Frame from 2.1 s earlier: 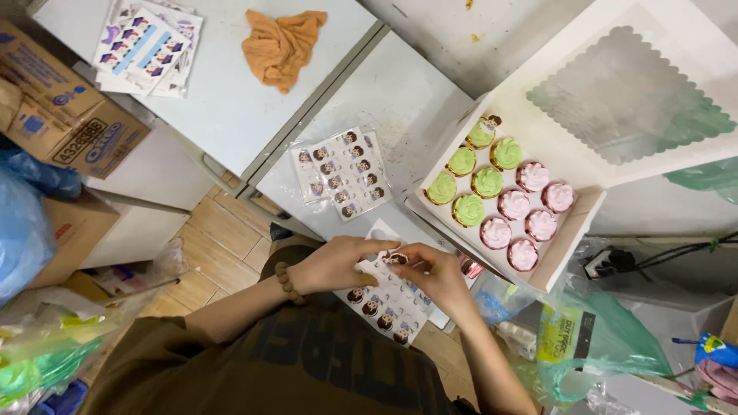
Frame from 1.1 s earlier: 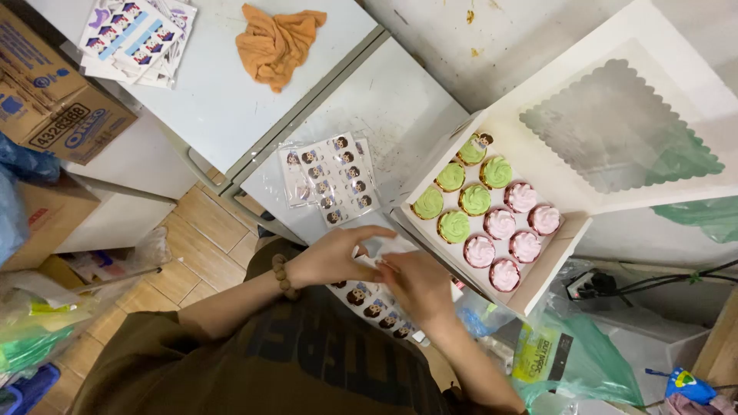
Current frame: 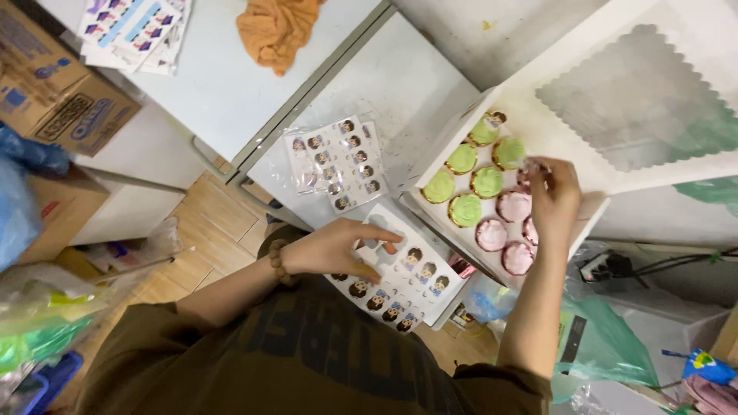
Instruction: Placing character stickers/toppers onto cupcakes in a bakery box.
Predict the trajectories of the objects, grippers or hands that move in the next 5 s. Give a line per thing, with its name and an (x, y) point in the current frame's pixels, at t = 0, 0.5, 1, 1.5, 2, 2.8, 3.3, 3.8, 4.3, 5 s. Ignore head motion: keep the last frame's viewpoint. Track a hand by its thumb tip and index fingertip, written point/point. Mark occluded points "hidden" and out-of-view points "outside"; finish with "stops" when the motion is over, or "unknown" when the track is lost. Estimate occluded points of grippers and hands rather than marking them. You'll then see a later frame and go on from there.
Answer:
punch-out sheet of boy toppers: (394, 271) (384, 269) (384, 266) (383, 267) (383, 263) (305, 196) (301, 156) (392, 172) (403, 186) (420, 200)
boy character topper: (530, 168) (530, 151) (521, 153) (519, 152) stops
boy character topper: hidden hidden hidden hidden hidden hidden hidden hidden (413, 230) (446, 227)
left hand: (376, 285)/(404, 241) (368, 281)/(392, 234) (366, 279)/(389, 235) (366, 276)/(389, 231) (366, 269)/(391, 220) (291, 197)/(299, 161) (286, 174)/(255, 122) (357, 217)/(329, 130) (400, 224)/(399, 171) (365, 221)/(375, 164)
right hand: (526, 174)/(528, 164) (530, 156)/(561, 127) (525, 159)/(549, 132) (504, 122)/(511, 112) (524, 132)/(533, 120) (526, 224)/(538, 209) (497, 210)/(535, 190) (370, 238)/(386, 202) (403, 238)/(425, 206) (443, 241)/(443, 231)

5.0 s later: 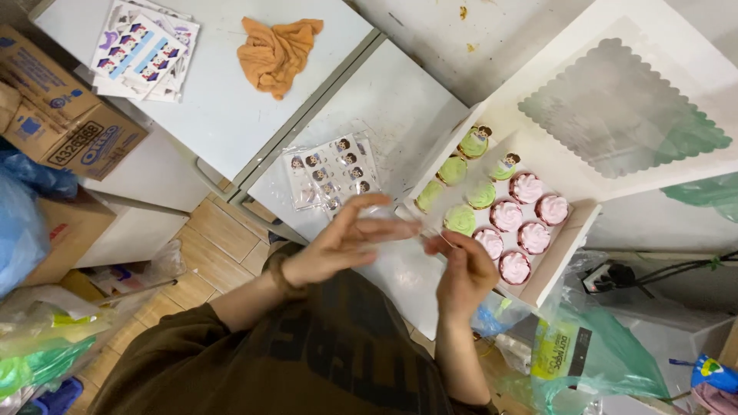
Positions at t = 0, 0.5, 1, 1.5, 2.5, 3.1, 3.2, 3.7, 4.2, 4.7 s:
punch-out sheet of boy toppers: (417, 213) (401, 232) (382, 222) (351, 219) (354, 225) (394, 233) (399, 237) (386, 248) (371, 250) (372, 258)
boy character topper: (444, 239) (443, 255) (458, 235) (472, 172) (468, 168) (462, 161) stops
left hand: (366, 234)/(374, 181) (340, 259)/(397, 207) (352, 221)/(349, 222) (326, 219)/(323, 221) (327, 224)/(325, 225) (378, 237)/(380, 234) (381, 243)/(384, 236) (384, 229)/(386, 231) (377, 243)/(372, 241) (366, 275)/(373, 239)
right hand: (442, 254)/(442, 244) (424, 238)/(432, 228) (455, 235)/(469, 217) (477, 172)/(483, 155) (470, 171)/(486, 151) (425, 231)/(441, 205) (423, 238)/(444, 205) (390, 253)/(413, 222) (383, 266)/(388, 257) (379, 270)/(395, 263)

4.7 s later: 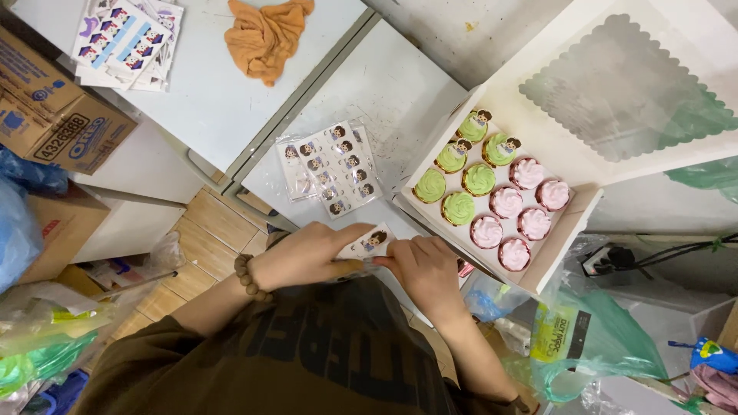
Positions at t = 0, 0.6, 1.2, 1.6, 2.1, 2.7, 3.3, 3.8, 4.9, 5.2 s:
punch-out sheet of boy toppers: (369, 251) (394, 266) (384, 270) (383, 265) (381, 259) (383, 257) (384, 263) (370, 240) (389, 273) (391, 270)
boy character topper: hidden (405, 251) (382, 254) (406, 250) (522, 188) (496, 174) stops
left hand: (363, 269)/(369, 232) (380, 265)/(396, 216) (380, 272)/(410, 236) (392, 263)/(394, 235) (368, 241)/(369, 237) (367, 241)/(367, 237) (382, 239)/(382, 234) (377, 229)/(378, 227) (394, 228)/(382, 238) (392, 226)/(381, 241)
right hand: (376, 264)/(392, 256) (411, 263)/(422, 221) (410, 267)/(421, 222) (404, 261)/(415, 253) (527, 188)/(526, 189) (499, 174)/(508, 176) (391, 268)/(396, 207) (384, 259)/(389, 217) (409, 242)/(417, 243) (410, 245)/(419, 248)

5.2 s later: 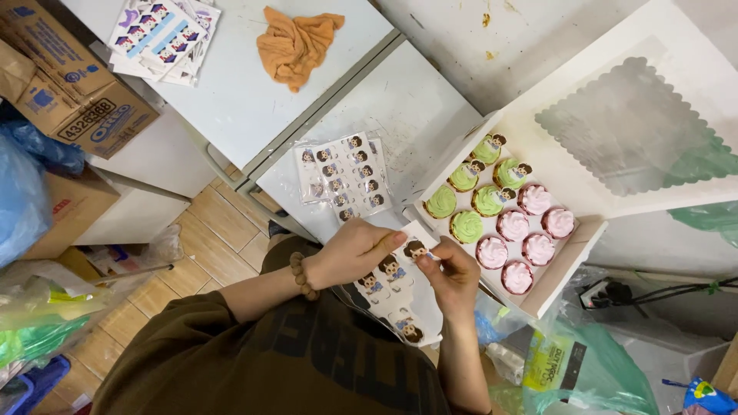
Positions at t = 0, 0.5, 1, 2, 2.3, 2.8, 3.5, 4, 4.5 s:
punch-out sheet of boy toppers: (398, 282) (381, 271) (379, 251) (353, 262) (353, 262) (354, 263) (374, 249) (386, 241) (380, 255)
boy character topper: (419, 252) (510, 237) (416, 228) (463, 194) (456, 196) (454, 195) stops
left hand: (404, 239)/(390, 253) (387, 223)/(377, 242) (394, 258)/(389, 235) (364, 243)/(347, 244) (364, 242)/(344, 245) (365, 242)/(344, 245) (393, 218)/(385, 226) (394, 234)/(391, 226) (393, 251)/(386, 243)
right hand: (418, 259)/(426, 263) (500, 250)/(486, 250) (413, 239)/(415, 231) (466, 196)/(473, 202) (458, 200)/(466, 203) (464, 195)/(469, 193) (416, 269)/(404, 224) (414, 252)/(424, 239) (472, 238)/(461, 229)

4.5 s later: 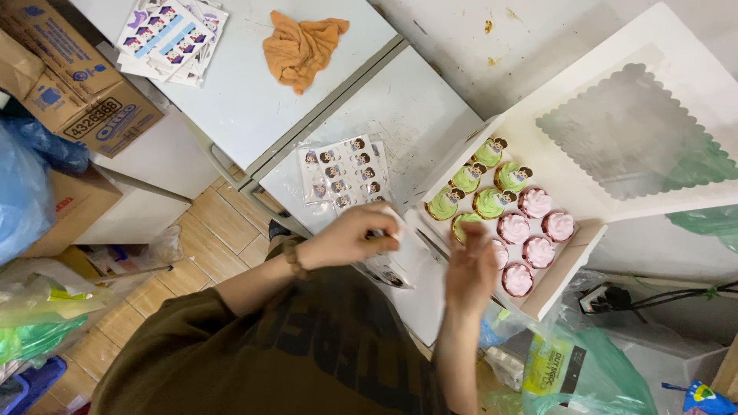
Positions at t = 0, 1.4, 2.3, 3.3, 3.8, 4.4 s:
punch-out sheet of boy toppers: (383, 256) (319, 235) (316, 235) (319, 238) (313, 238) (312, 236)
left hand: (397, 252)/(389, 245) (359, 207)/(351, 203) (357, 209)/(351, 206) stops
right hand: (475, 240)/(463, 231) (483, 218)/(496, 207) (459, 196)/(468, 193) (515, 196)/(522, 191) (507, 178)/(511, 168) (522, 166)/(524, 145)

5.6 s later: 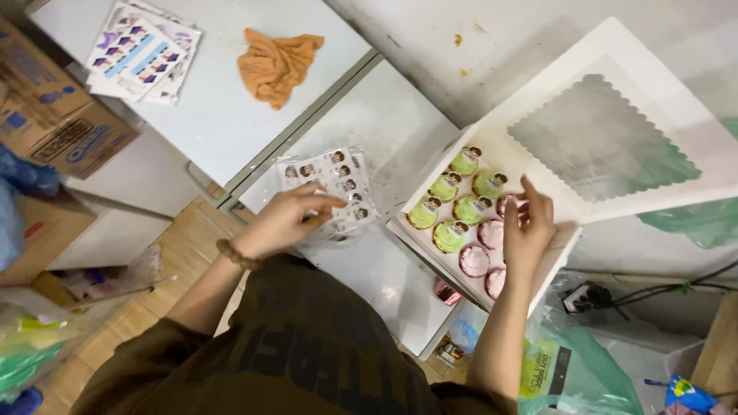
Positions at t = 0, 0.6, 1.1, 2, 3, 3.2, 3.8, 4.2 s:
punch-out sheet of boy toppers: hidden (365, 192) (284, 150) (315, 179) (219, 118) (215, 107) stops
plastic pack of boy toppers: (334, 188) (334, 188) (332, 189) (329, 190) (223, 120) (217, 109) stops
plastic pack of girl toppers: (295, 176) (295, 176) (295, 176) (295, 176) (295, 176) (295, 176) (298, 173) (299, 147)
left hand: (324, 222)/(337, 208) (336, 195)/(317, 145) (255, 144)/(252, 134) (295, 172)/(294, 161) (214, 131)/(195, 126) (281, 156)/(269, 134) (308, 202)/(310, 173) (260, 158)/(280, 139)
right hand: (504, 206)/(518, 178) (394, 234)/(390, 209) (340, 229)/(340, 213) (335, 220)/(372, 199) (326, 242)/(327, 234) (327, 250)/(328, 243) (324, 242)/(328, 235) (343, 196)/(349, 189)

